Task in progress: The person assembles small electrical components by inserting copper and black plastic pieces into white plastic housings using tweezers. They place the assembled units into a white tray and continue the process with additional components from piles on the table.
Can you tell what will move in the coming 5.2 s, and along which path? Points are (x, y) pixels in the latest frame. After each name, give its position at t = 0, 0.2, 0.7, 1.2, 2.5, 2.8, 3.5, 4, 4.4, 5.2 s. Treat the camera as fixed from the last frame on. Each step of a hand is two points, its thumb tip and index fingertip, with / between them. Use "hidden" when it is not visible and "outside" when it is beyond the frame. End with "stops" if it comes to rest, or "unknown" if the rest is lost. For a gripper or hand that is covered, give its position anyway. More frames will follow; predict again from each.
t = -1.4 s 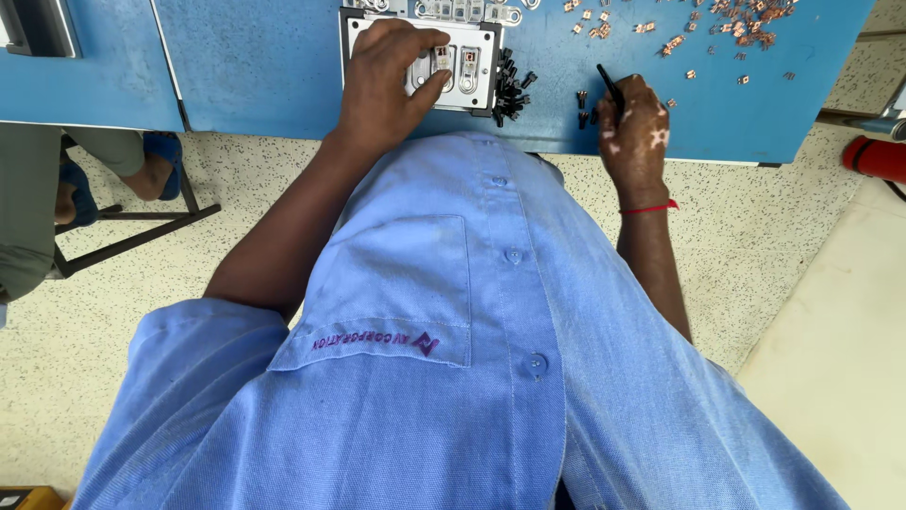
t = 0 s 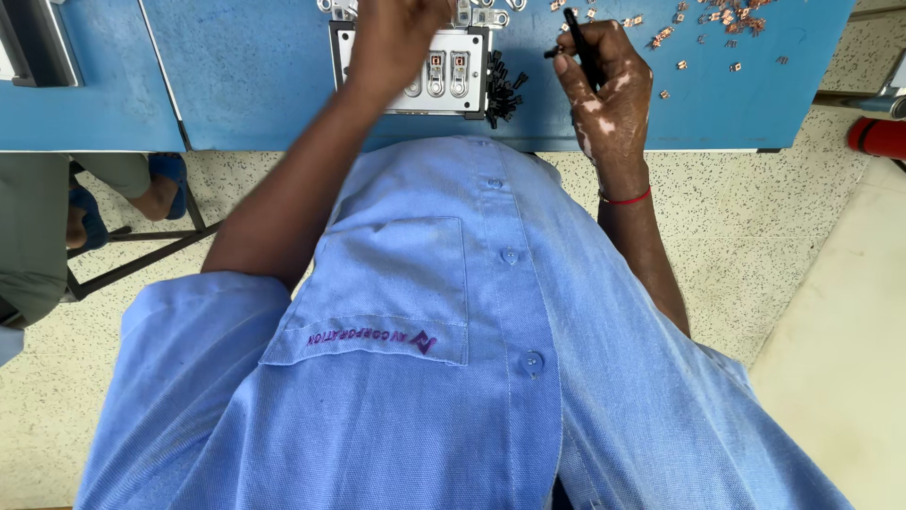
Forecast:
black tweezers: (582, 47) (547, 51) (575, 50) (549, 63) (601, 89) (605, 93) (616, 58) (511, 67) (567, 45) (523, 71)
white plastic housing: (459, 13) (489, 58) (505, 65) (488, 68) (422, 71) (427, 77) stops
white plastic housing: hidden hidden hidden hidden hidden hidden hidden (471, 66) (472, 73) (472, 93)
small black plastic pin: (552, 52) (514, 56) hidden hidden hidden hidden hidden hidden hidden hidden
small black plastic pin: hidden hidden hidden hidden hidden hidden (591, 68) (492, 70) hidden hidden
left hand: (451, 3)/(449, 4) (490, 71)/(490, 48) (497, 83)/(505, 51) (494, 80)/(499, 54) (429, 82)/(427, 47) (428, 76)/(426, 40) unknown
right hand: (555, 52)/(562, 46) (519, 58)/(529, 52) (556, 54)/(548, 42) (541, 61)/(541, 52) (595, 109)/(606, 95) (596, 106)/(608, 100) (591, 60)/(599, 59) (495, 71)/(500, 52) (562, 57)/(564, 41) (534, 85)/(525, 74)

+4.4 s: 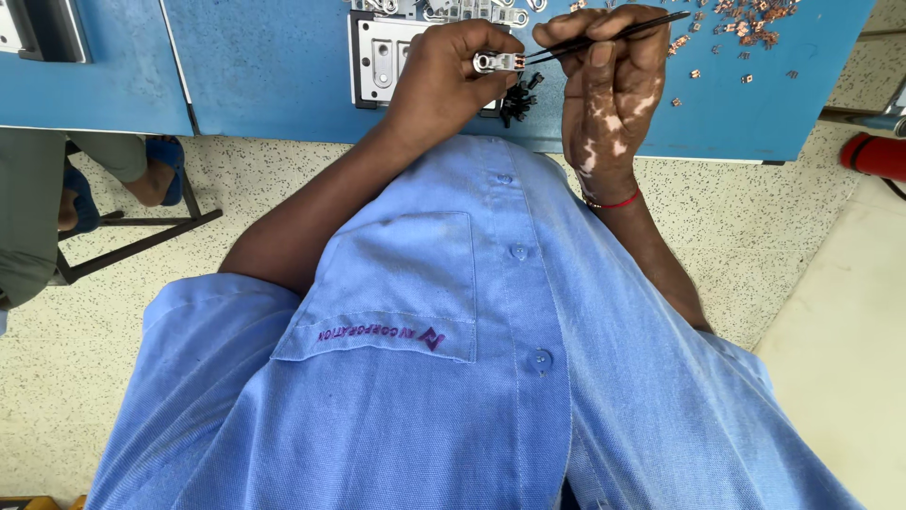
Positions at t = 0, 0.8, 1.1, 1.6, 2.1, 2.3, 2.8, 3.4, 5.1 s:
black tweezers: (606, 37) (557, 62) (682, 48) (634, 98) (617, 101) (614, 95) (539, 65) (596, 40) (623, 97)
white plastic housing: (498, 62) (501, 82) (419, 55) (64, 48) stops
white plastic housing: hidden hidden hidden hidden hidden (515, 7) (505, 64) (507, 64) hidden
small black plastic pin: (604, 115) (604, 115) (604, 115) (604, 115) (597, 101) (593, 94) (516, 61) hidden hidden
left hand: (513, 78)/(519, 51) (507, 94)/(518, 62) (422, 68)/(409, 34) (438, 59)/(433, 19) unknown
right hand: (601, 49)/(603, 32) (567, 77)/(557, 65) (670, 56)/(658, 54) (616, 107)/(630, 105) (599, 107)/(613, 102) (589, 98)/(596, 99) (516, 62)/(525, 46) (583, 47)/(585, 34) (599, 96)/(596, 94)

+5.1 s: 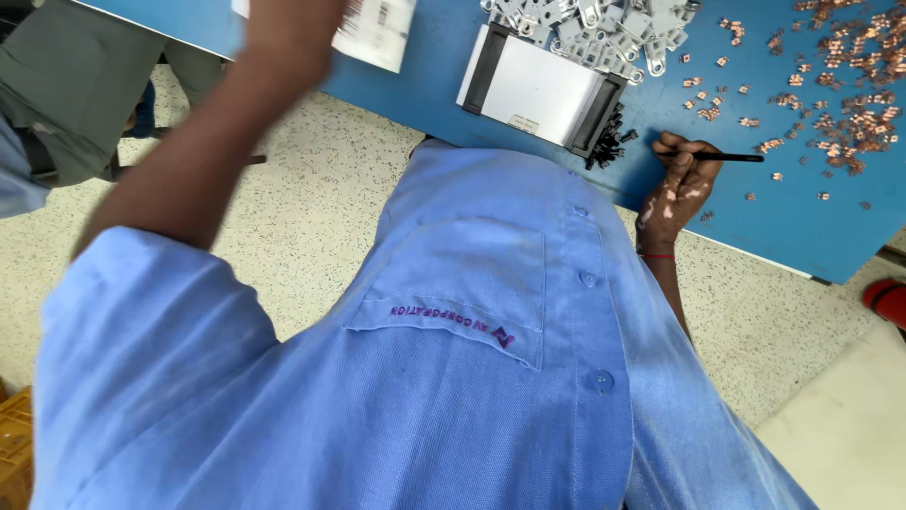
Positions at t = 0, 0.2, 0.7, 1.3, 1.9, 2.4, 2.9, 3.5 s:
black tweezers: (712, 156) (723, 156) (797, 189) (716, 177) (751, 173) (742, 161) (757, 140) (650, 159)
small black plastic pin: hidden hidden hidden hidden (642, 123) (663, 118) (688, 140) hidden
small copper clip: hidden hidden hidden hidden hidden (723, 159) (698, 140) hidden
right hand: (691, 149)/(684, 147) (697, 148)/(691, 147) (765, 183)/(765, 186) (705, 176)/(714, 180) (735, 178)/(758, 179) (720, 156)/(730, 167) (693, 139)/(735, 124) (643, 159)/(654, 156)

